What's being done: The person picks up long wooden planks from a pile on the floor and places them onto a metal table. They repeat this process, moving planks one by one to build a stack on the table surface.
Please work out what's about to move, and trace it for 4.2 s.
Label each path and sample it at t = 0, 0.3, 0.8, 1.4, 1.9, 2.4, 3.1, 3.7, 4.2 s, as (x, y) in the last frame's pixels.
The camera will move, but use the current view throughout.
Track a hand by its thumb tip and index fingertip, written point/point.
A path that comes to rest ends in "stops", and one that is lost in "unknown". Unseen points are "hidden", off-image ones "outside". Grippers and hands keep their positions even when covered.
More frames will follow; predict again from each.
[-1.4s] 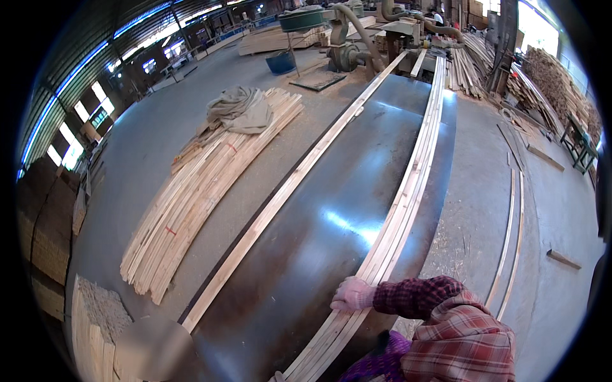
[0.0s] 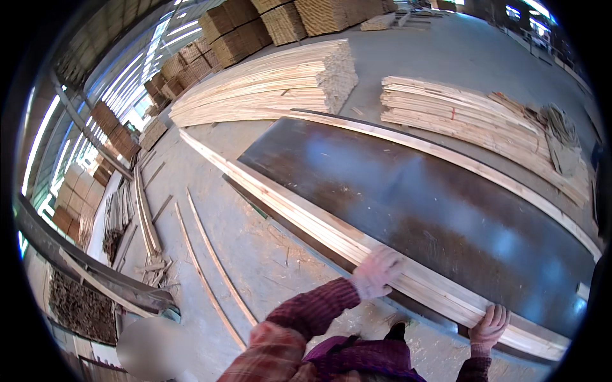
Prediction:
bundle of long pale wooden planks: (413, 281) (401, 279) (397, 281) (352, 275) (252, 256) (211, 204) (187, 167) (188, 137) (193, 123)
left hand: (389, 286)/(399, 258) (363, 248)/(360, 269) (369, 247)/(371, 253) (324, 254)/(337, 251) (227, 234)/(240, 230) (197, 190)/(207, 189) (178, 161)/(186, 160) (179, 135)/(186, 135) (183, 122)/(189, 123)
right hand: (484, 315)/(494, 305) (483, 318)/(489, 309) (482, 327)/(494, 309) (475, 300)/(476, 294) (343, 297)/(356, 293) (257, 235)/(272, 241) (205, 170)/(216, 175) (204, 133)/(211, 138) (212, 116)/(217, 121)

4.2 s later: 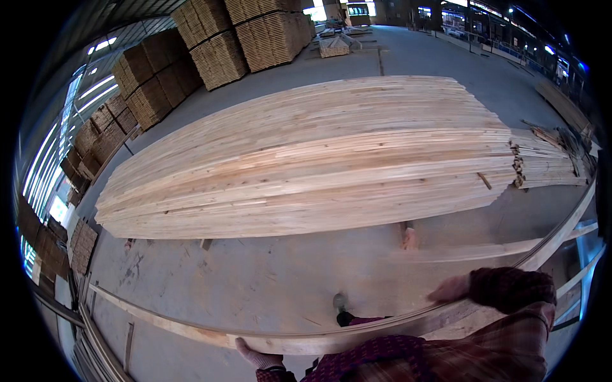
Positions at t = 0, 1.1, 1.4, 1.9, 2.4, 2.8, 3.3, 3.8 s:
bundle of long pale wooden planks: (316, 342) (183, 209) (182, 196) (173, 194) (166, 197) (167, 198) (171, 203) (183, 201)
left hand: (234, 342)/(246, 326) (159, 202)/(167, 202) (161, 189)/(169, 191) (156, 188)/(162, 191) (150, 192)/(156, 195) (150, 193)/(155, 196) (151, 195)/(158, 199) (167, 202)/(168, 201)
right hand: (429, 298)/(437, 300) (294, 189)/(301, 194) (275, 181)/(282, 186) (243, 184)/(253, 189) (229, 187)/(239, 192) (225, 193)/(236, 196) (234, 197)/(235, 199) (208, 203)/(213, 207)

